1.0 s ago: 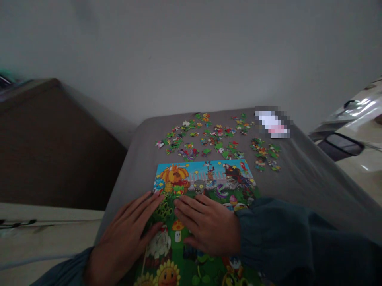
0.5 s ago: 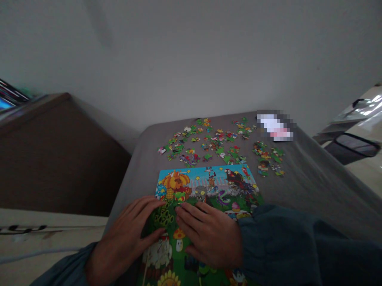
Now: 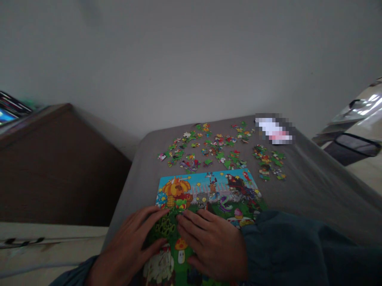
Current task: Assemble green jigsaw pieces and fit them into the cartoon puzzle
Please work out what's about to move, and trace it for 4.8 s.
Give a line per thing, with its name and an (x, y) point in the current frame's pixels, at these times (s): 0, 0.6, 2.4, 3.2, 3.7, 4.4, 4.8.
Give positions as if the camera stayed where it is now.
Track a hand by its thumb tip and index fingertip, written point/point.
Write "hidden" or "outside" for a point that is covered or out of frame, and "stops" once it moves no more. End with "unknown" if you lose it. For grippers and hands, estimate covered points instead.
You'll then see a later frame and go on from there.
right hand: (182, 266)/(176, 227) (181, 261)/(175, 227) (229, 199)/(218, 172) (223, 179)/(218, 171) (217, 203)/(207, 189) (216, 208)/(207, 187) (215, 206)/(206, 185)

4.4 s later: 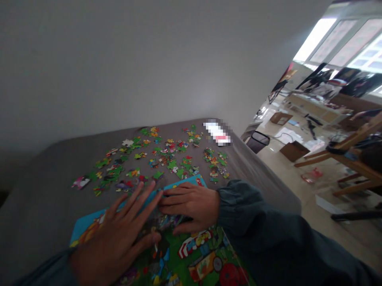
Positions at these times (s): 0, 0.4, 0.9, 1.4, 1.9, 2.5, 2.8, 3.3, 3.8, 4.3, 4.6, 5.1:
small jigsaw piece: (202, 133) (202, 133) (202, 133) (202, 134) (171, 186) hidden hidden hidden hidden hidden hidden hidden
left hand: (157, 233)/(162, 195) (153, 234)/(158, 201) (151, 232)/(157, 200) (154, 240)/(162, 203) (148, 230)/(160, 199) (141, 223)/(160, 199) (139, 222)/(160, 200) (144, 219)/(159, 198) (148, 219)/(160, 195) (150, 220)/(162, 196) (148, 219)/(159, 195) (145, 219)/(158, 197)
right hand: (171, 238)/(158, 212) (170, 235)/(157, 210) (176, 195)/(167, 182) (198, 134)/(199, 129) (171, 181)/(169, 178) (153, 231)/(148, 225) (152, 254)/(153, 244) (154, 247)/(147, 240) (160, 234)/(154, 232) (160, 235)/(156, 233) (170, 210)/(167, 210) (225, 135)/(222, 138)

